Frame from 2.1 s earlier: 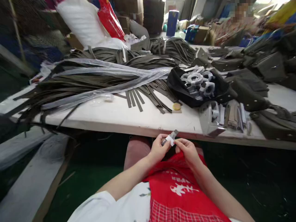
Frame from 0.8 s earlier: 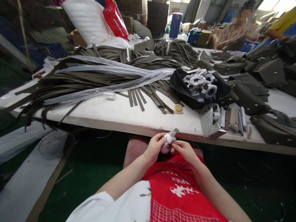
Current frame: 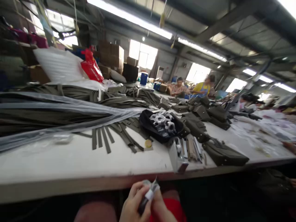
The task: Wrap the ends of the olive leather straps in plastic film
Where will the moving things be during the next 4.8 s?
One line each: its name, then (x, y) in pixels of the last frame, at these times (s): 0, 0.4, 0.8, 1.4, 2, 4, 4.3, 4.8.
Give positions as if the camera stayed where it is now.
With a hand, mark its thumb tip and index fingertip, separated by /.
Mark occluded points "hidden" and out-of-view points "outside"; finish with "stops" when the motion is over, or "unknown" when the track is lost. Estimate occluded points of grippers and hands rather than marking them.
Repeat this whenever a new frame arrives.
film-wrapped olive strap coil: (145, 192) (149, 190) (148, 185) (147, 183) (166, 115) hidden hidden hidden
olive strap in plastic sleeve: (74, 128) (74, 128) (74, 128) (74, 128) (74, 128) (132, 159) (136, 168) (144, 188)

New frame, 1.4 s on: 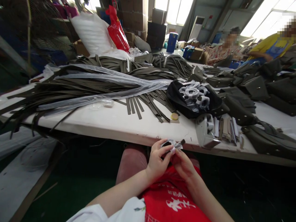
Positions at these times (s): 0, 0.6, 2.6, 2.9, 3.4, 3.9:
film-wrapped olive strap coil: (172, 147) (203, 85) hidden hidden hidden hidden
olive strap in plastic sleeve: (107, 96) (107, 96) (160, 126) (164, 133) (172, 149) (161, 150)
left hand: (171, 153)/(174, 147) (166, 152)/(170, 148) (158, 130)/(158, 134) unknown
right hand: (175, 149)/(173, 146) (212, 85)/(207, 90) (172, 129)/(166, 134) unknown

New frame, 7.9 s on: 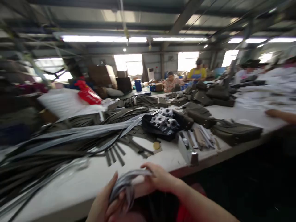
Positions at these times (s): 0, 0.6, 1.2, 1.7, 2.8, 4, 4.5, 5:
olive strap in plastic sleeve: (127, 180) (113, 158) (118, 173) (136, 179) (101, 185) (137, 179) (116, 171) (139, 167)
left hand: (113, 174)/(119, 195) (73, 162)/(80, 168) (114, 172)/(119, 167) (126, 170)/(135, 188) (64, 172)/(77, 167) (126, 168)/(135, 184) (107, 164)/(112, 162) (143, 171)/(146, 166)
right hand: (143, 180)/(140, 173) (146, 175)/(147, 184) (134, 191)/(135, 208) (145, 177)/(137, 167) (139, 219)/outside (154, 178)/(150, 170) (144, 190)/(150, 201) (148, 179)/(149, 191)

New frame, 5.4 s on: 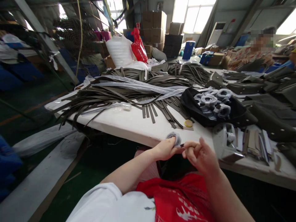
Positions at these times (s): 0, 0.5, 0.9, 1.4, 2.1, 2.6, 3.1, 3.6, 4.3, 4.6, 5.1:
olive strap in plastic sleeve: (174, 139) (167, 183) (170, 184) (172, 178) (170, 181) stops
white paper band: hidden hidden hidden hidden (188, 127) (193, 137) (193, 137) (192, 137) (179, 169) (179, 182) (172, 174)
tan cardboard strip: (188, 128) (188, 128) (188, 128) (188, 128) (189, 126) (191, 135) (191, 135) (191, 135) (195, 138) stops
left hand: (180, 148)/(178, 148) (173, 173)/(170, 180) (171, 165)/(172, 173) (174, 165)/(173, 173) (171, 167)/(169, 175) (172, 167)/(169, 174) (172, 168)/(169, 174) (172, 167)/(169, 174) (172, 167)/(172, 175) (173, 167)/(173, 175) (172, 169)/(171, 178)
right hand: (198, 139)/(184, 147) (167, 182)/(166, 175) (170, 181)/(171, 181) (172, 174)/(173, 178) (186, 129)/(187, 129) (199, 143)/(199, 143) (198, 142)/(199, 143) (198, 141)/(198, 143) (189, 166)/(191, 170) (183, 179)/(186, 184) (174, 175)/(175, 177)

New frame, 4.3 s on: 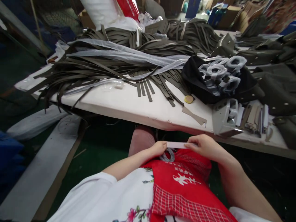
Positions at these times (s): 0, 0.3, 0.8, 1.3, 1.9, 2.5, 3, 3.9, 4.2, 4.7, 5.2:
olive strap in plastic sleeve: (167, 155) (169, 156) (167, 156) (172, 156) (172, 155) (171, 156) (167, 149) (181, 154) (182, 155) (178, 142) (174, 140)
white paper band: (176, 145) (175, 156) (169, 149) (174, 148) (173, 147) (169, 149) (171, 145) (180, 153) (181, 154) (179, 143) (175, 139)
small piece of clear tape: hidden hidden hidden hidden hidden hidden hidden (240, 127) (234, 137) (201, 138) (176, 139)
left hand: (169, 143)/(169, 150) (171, 143)/(170, 149) (169, 144)/(168, 152) (173, 149)/(173, 155) (172, 147)/(172, 150) (174, 149)/(170, 147) (173, 141)/(171, 144) (183, 149)/(181, 147) (184, 150)/(181, 149) (181, 139)/(176, 138) (176, 134)/(173, 135)
right hand: (187, 143)/(188, 146) (180, 154)/(183, 158) (171, 150)/(172, 152) (171, 141)/(174, 151) (175, 144)/(173, 149) (172, 149)/(174, 149) (176, 153)/(169, 143) (242, 129)/(238, 130) (236, 137)/(233, 139) (203, 141)/(202, 144) (176, 140)/(178, 146)

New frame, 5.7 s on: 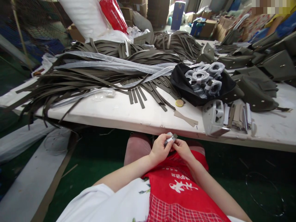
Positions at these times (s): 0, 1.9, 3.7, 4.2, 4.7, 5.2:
olive strap in plastic sleeve: (129, 86) (129, 86) (127, 84) (146, 112) (179, 136) (173, 141)
left hand: (172, 141)/(172, 140) (165, 139)/(166, 138) (134, 83)/(131, 83) (147, 115)/(148, 112) (163, 125)/(174, 132) (172, 139)/(173, 141)
right hand: (169, 143)/(169, 144) (185, 108)/(185, 110) unknown

